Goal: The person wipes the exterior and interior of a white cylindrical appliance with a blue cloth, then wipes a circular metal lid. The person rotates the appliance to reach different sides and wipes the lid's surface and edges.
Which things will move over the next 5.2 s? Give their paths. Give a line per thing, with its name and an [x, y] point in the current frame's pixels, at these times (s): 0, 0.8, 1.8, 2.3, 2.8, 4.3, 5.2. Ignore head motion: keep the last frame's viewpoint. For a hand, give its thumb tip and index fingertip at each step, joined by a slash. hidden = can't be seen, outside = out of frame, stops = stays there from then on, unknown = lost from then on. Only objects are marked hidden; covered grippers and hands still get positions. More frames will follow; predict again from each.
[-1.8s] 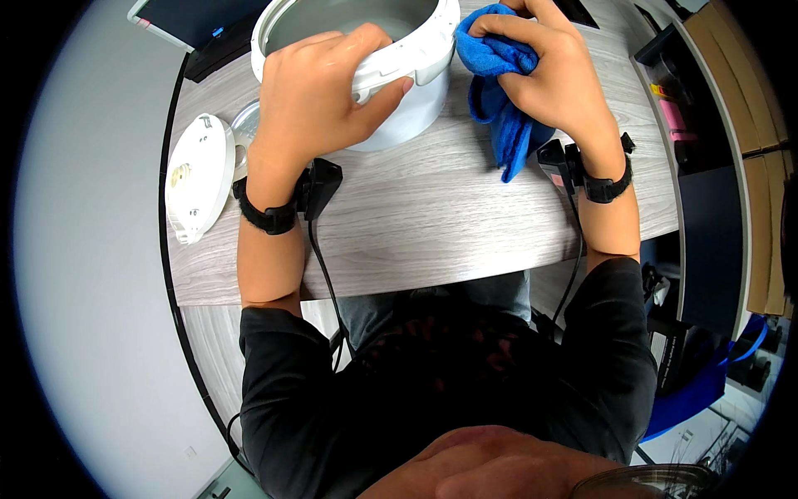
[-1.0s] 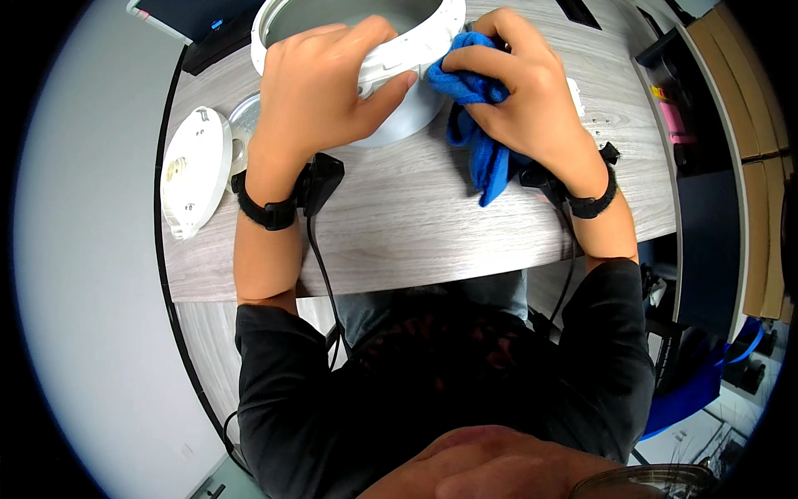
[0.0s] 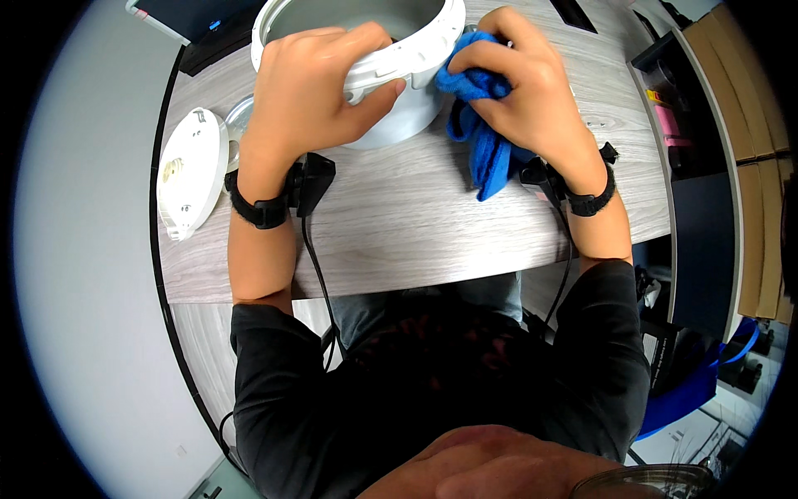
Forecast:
blue cloth: [478, 107] [480, 100] [468, 83] [467, 86] [488, 85] [499, 69] [496, 64]
left hand: [386, 82]/[380, 57] [412, 89]/[392, 51] [396, 88]/[386, 56] [395, 88]/[385, 56] [397, 88]/[387, 57] [390, 95]/[389, 58] [397, 93]/[391, 62]
right hand: [471, 87]/[455, 67] [479, 76]/[457, 43] [483, 80]/[446, 40] [479, 82]/[440, 48] [504, 77]/[467, 34] [506, 62]/[474, 27] [510, 43]/[479, 4]

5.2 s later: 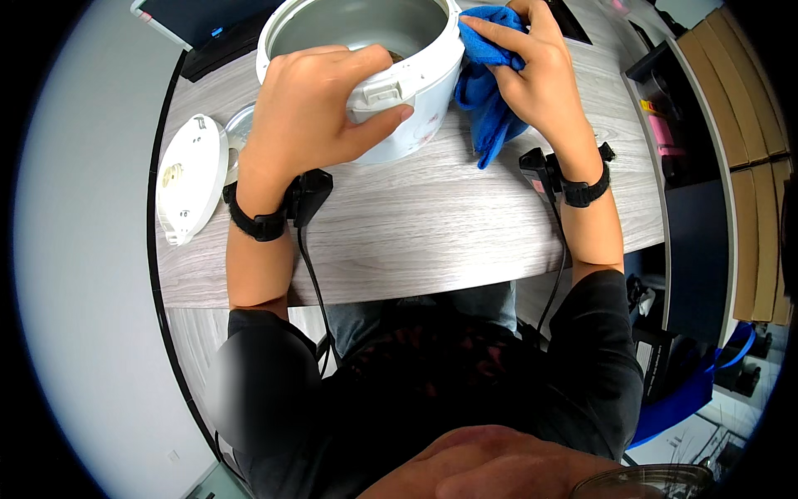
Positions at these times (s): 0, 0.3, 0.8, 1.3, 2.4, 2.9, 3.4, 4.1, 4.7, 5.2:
white rice cooker: [369, 70] [370, 71] [370, 64] [371, 62] [373, 69] [366, 67] [368, 67] [371, 67] [368, 56] [368, 54]
blue cloth: [489, 77] [490, 99] [495, 101] [499, 106] [483, 92] [479, 120] [500, 134] [501, 135] [540, 70] [515, 28]
left hand: [393, 106]/[387, 75] [396, 105]/[385, 77] [397, 109]/[387, 78] [412, 110]/[396, 76] outside [410, 122]/[393, 72] [426, 121]/[395, 96] [428, 123]/[397, 99] [423, 124]/[392, 108] [421, 125]/[388, 111]
right hand: [503, 57]/[473, 19] [499, 79]/[460, 49] [499, 78]/[465, 49] [509, 96]/[474, 64] [493, 83]/[456, 47] [488, 115]/[442, 78] [506, 109]/[446, 80] [505, 115]/[454, 79] [531, 27]/[479, 16] outside

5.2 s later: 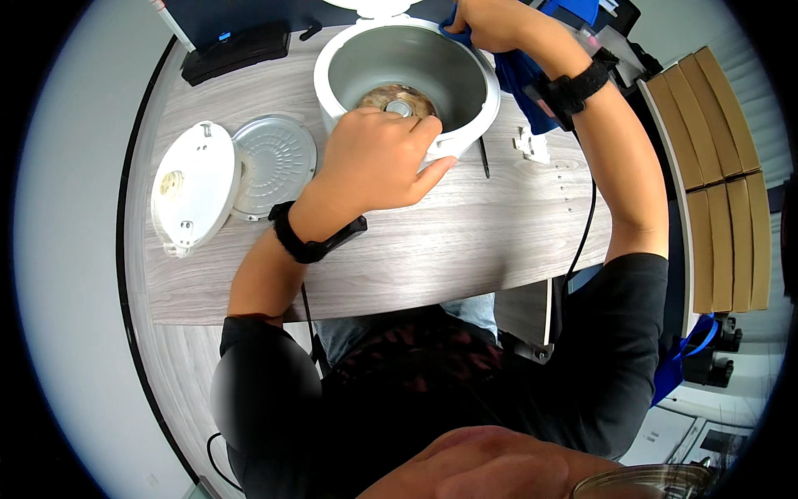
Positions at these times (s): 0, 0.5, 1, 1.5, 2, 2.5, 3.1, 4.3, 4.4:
white rice cooker: [407, 91] [404, 92] [403, 90] [401, 90] [405, 90] [406, 130] [414, 131] [405, 119] [406, 118]
blue cloth: [519, 77] [489, 54] [489, 0] [427, 71] [433, 77] [437, 99] [478, 121] [534, 150] [540, 148]
left hand: [446, 161]/[420, 146] [450, 159]/[422, 144] [456, 158]/[425, 144] [459, 157]/[425, 146] [454, 156]/[427, 139] [427, 153]/[412, 128] [382, 129]/[347, 74] [423, 150]/[388, 128] [423, 151]/[389, 129]
right hand: [472, 31]/[464, 33] [426, 20]/[418, 12] [378, 20]/[373, 14] [362, 40]/[355, 33] [357, 47]/[333, 59] [364, 83]/[356, 79] [441, 117]/[423, 106] [494, 109]/[455, 121] [498, 109]/[461, 118]

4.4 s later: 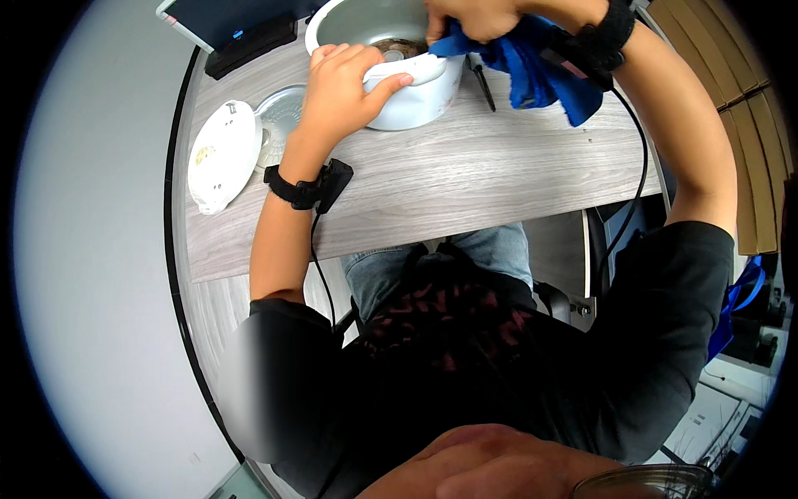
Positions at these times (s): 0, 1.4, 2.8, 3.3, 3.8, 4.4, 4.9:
white rice cooker: [391, 60] [389, 51] [392, 46] [384, 51] stops
blue cloth: [526, 65] [518, 112] [500, 31] [537, 57] [519, 38] [479, 10] outside
left hand: [412, 84]/[380, 72] [418, 86]/[383, 75] [426, 89]/[387, 75] [422, 90]/[380, 79] [424, 91]/[387, 77] [428, 90]/[393, 77] [435, 87]/[397, 78]
right hand: [473, 35]/[444, 52] [482, 58]/[459, 47] outside [485, 12]/[466, 9] outside outside outside

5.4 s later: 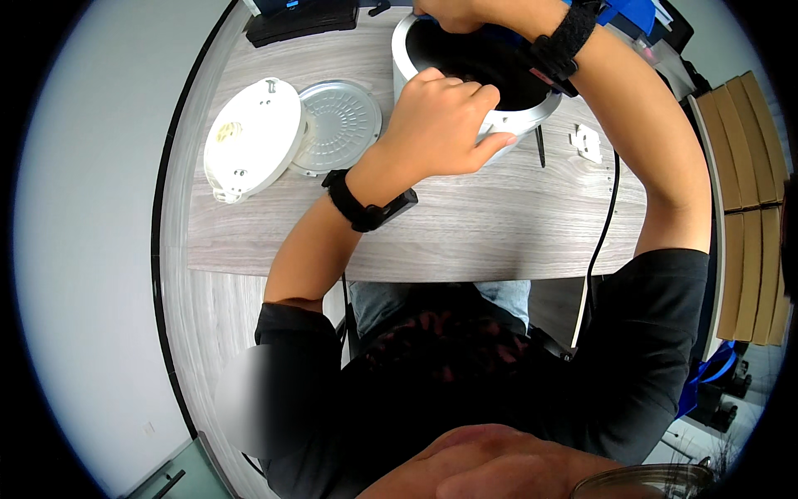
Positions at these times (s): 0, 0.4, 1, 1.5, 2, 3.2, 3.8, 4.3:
white rice cooker: [474, 82] [474, 83] [475, 99] [472, 110] [474, 99] [477, 89] stops
blue cloth: [529, 52] [500, 58] [515, 80] [548, 115] [577, 152] [538, 176] [512, 172] [527, 176]
left hand: [514, 141]/[477, 118] [509, 137]/[477, 113] [459, 118]/[411, 54] [451, 114]/[419, 47] [484, 128]/[468, 98] [485, 138]/[468, 109] stops
right hand: [448, 16]/[440, 7] [426, 34]/[422, 32] [441, 54]/[433, 50] [482, 97]/[473, 78] [523, 105]/[496, 101] [554, 168]/[533, 126] [520, 174]/[508, 127] [545, 176]/[528, 129]

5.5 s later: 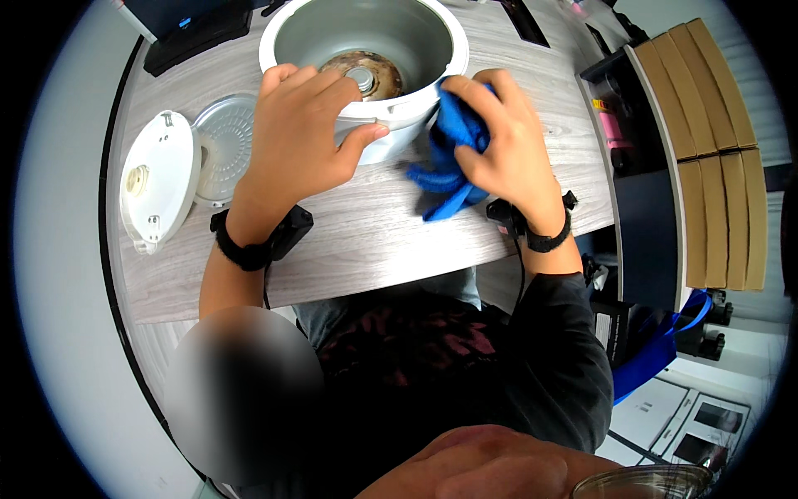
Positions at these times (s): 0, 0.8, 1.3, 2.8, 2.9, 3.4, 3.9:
blue cloth: [454, 147] [475, 121] [479, 136] [492, 80] [492, 68] [471, 26] outside
right hand: [467, 137]/[445, 81] [482, 93]/[457, 50] [484, 102]/[453, 62] [478, 27]/[446, 7] [469, 14]/outside outside outside

